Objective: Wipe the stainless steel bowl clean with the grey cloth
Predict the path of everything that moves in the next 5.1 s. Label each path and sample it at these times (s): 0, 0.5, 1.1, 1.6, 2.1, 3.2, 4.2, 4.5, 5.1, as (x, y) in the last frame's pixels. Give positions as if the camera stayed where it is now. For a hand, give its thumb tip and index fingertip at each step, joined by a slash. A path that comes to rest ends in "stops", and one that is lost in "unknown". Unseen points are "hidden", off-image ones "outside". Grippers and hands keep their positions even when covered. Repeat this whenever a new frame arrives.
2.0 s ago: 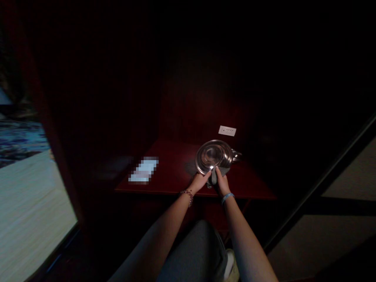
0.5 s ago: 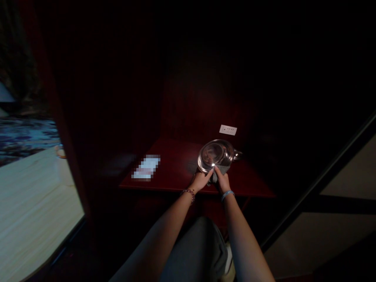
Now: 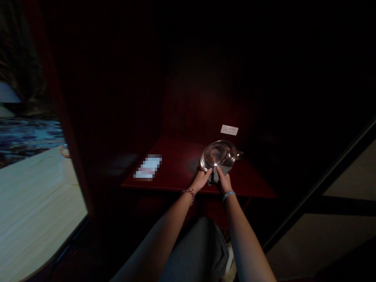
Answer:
left hand: (213, 169)/(213, 166) (202, 162)/(206, 164) (214, 172)/(212, 167) (210, 167)/(210, 165) (205, 163)/(207, 163) (200, 164)/(204, 170) (199, 163)/(203, 166) (210, 167)/(208, 166) (209, 167)/(208, 164)

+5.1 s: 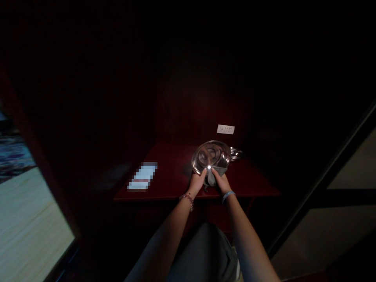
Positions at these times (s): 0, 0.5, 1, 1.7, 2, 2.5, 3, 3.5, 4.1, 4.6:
left hand: (208, 171)/(206, 167) (204, 167)/(205, 165) (211, 173)/(209, 169) (201, 165)/(201, 163) (211, 172)/(209, 169) (205, 169)/(206, 168) (202, 166)/(205, 164) (210, 173)/(210, 169) (201, 165)/(203, 164) (215, 176)/(212, 172)

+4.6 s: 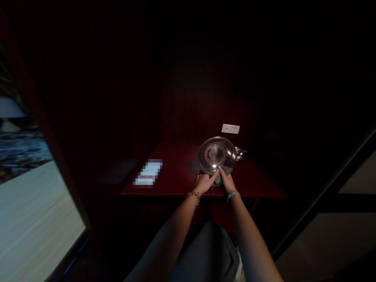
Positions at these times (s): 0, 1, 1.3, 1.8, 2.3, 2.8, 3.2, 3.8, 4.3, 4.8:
grey cloth: (219, 177) (216, 177) (217, 176) (217, 176) (216, 177) (219, 176) (218, 178) (216, 176) (223, 173) (232, 159)
left hand: (218, 174)/(215, 170) (206, 164)/(209, 165) (206, 164)/(209, 162) (213, 169)/(212, 168) (207, 167)/(211, 172) (215, 171)/(213, 170) (215, 171)/(213, 168) (206, 165)/(209, 168) (198, 164)/(202, 165) (200, 165)/(194, 160)
right hand: (219, 168)/(217, 165) (220, 168)/(218, 165) (221, 168)/(219, 164) (218, 169)/(217, 167) (218, 169)/(216, 167) (220, 168)/(218, 166) (218, 169)/(216, 167) (218, 168)/(216, 166) (228, 165)/(225, 164) (223, 166)/(226, 157)

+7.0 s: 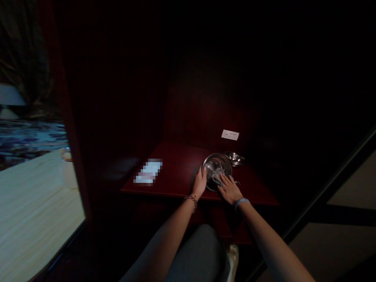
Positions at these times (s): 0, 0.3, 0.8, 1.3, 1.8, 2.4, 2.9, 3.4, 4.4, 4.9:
grey cloth: (218, 176) (214, 181) (208, 181) (209, 185) (218, 183) stops
right hand: (218, 187)/(216, 177) (214, 189)/(212, 181) (205, 189)/(204, 180) (208, 193)/(205, 183) (220, 191)/(216, 180) (217, 191)/(215, 181) (215, 191)/(214, 181) (211, 187)/(213, 179) (219, 189)/(217, 180) (217, 188)/(217, 180)

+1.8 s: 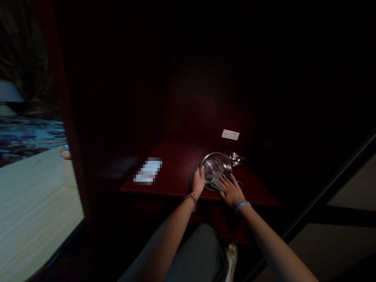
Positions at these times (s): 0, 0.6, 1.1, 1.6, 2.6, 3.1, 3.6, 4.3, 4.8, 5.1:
left hand: (203, 167)/(206, 168) (205, 168)/(206, 165) (208, 170)/(206, 165) (210, 172)/(207, 170) (206, 170)/(208, 171) (208, 170)/(209, 168) (205, 171)/(207, 171) (204, 171)/(206, 166) (205, 171)/(206, 166) (209, 171)/(207, 165)
right hand: (219, 191)/(216, 180) (217, 191)/(215, 180) (215, 190)/(214, 180) (211, 187)/(213, 178) (218, 188)/(217, 180) (216, 188)/(217, 180) (208, 187)/(210, 181) (219, 188)/(217, 179) (218, 186)/(219, 178) (213, 187)/(214, 180)

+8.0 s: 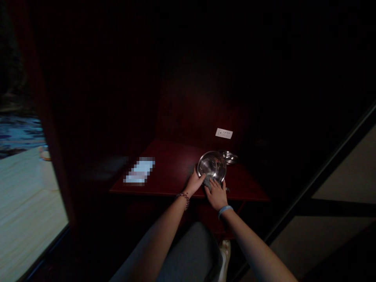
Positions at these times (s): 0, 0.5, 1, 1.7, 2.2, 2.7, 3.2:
grey cloth: (209, 181) (205, 184) (217, 170) (209, 184) (216, 185) (210, 184) (204, 181)
right hand: (206, 187)/(206, 181) (206, 192)/(202, 184) (222, 175)/(216, 164) (207, 191)/(206, 183) (217, 193)/(212, 183) (210, 189)/(208, 182) (201, 186)/(200, 178)

